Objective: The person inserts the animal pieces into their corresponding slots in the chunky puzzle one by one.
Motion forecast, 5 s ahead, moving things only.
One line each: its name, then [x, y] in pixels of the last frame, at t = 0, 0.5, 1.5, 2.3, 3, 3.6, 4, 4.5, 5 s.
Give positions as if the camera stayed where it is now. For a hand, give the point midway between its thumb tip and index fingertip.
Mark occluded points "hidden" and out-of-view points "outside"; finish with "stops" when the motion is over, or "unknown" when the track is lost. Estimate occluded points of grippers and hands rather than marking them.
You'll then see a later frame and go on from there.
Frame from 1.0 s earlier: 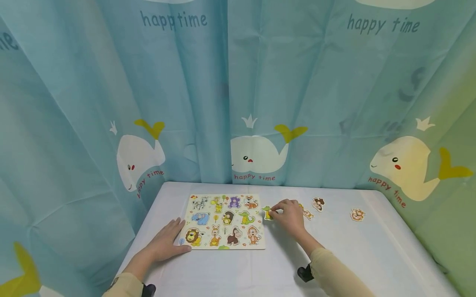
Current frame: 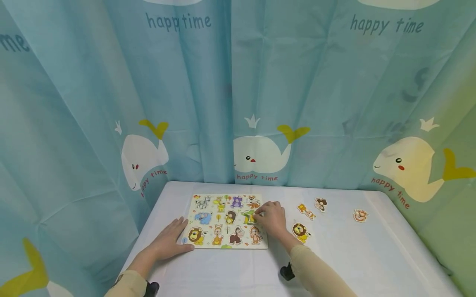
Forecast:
right hand: [254, 217] [250, 217] [249, 218] [249, 218] [249, 219] [253, 218] [272, 211] [292, 214] [304, 222]

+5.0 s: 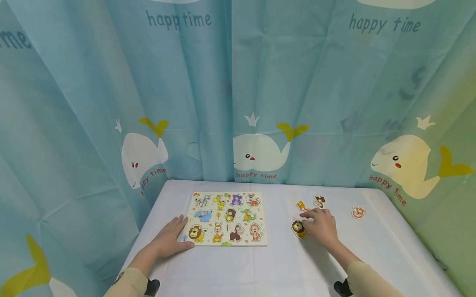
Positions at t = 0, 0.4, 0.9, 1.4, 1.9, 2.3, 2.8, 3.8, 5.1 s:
yellow lion puzzle piece: [299, 229] [299, 229] [299, 229] [299, 229] [299, 228] [299, 228] [299, 228] [298, 229] [253, 216]
right hand: [303, 219] [304, 226] [302, 229] [302, 230] [301, 230] [301, 230] [301, 231] [301, 230] [253, 217]

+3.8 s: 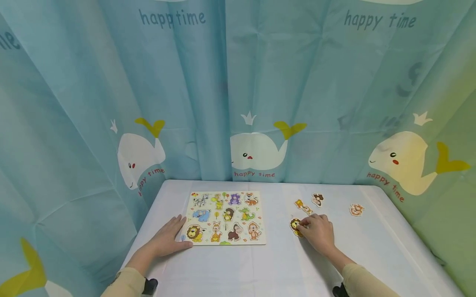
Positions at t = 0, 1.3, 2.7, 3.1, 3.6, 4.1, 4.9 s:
yellow lion puzzle piece: [297, 227] [251, 215] [210, 226] [202, 229] [197, 231] stops
right hand: [299, 229] [252, 216] [211, 226] [203, 228] [198, 230] [197, 232] [195, 232]

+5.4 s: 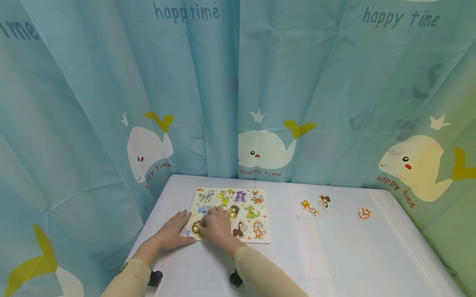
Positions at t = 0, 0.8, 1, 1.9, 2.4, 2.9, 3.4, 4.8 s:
right hand: [200, 228] [200, 229] [202, 224] [246, 201] [292, 202] [311, 206] [313, 208] [314, 210]

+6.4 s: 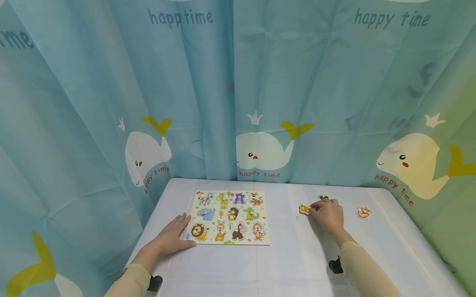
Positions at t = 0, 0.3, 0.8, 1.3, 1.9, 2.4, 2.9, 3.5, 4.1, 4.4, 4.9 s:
orange kangaroo puzzle piece: [308, 210] [307, 214] [306, 215] [306, 215] [304, 212] [295, 206] [277, 208] [252, 215] [233, 223] [227, 228] [221, 231]
right hand: [311, 210] [309, 213] [308, 215] [309, 216] [308, 213] [297, 207] [278, 209] [253, 216] [233, 223] [227, 226] [221, 230]

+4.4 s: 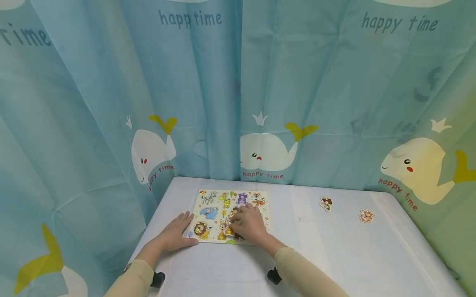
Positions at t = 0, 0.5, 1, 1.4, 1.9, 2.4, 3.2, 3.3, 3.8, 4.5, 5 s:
right hand: [230, 226] [224, 229] [222, 230] [221, 230] [221, 231] [223, 228] [252, 212] [256, 211] [276, 207] [311, 205] [327, 207]

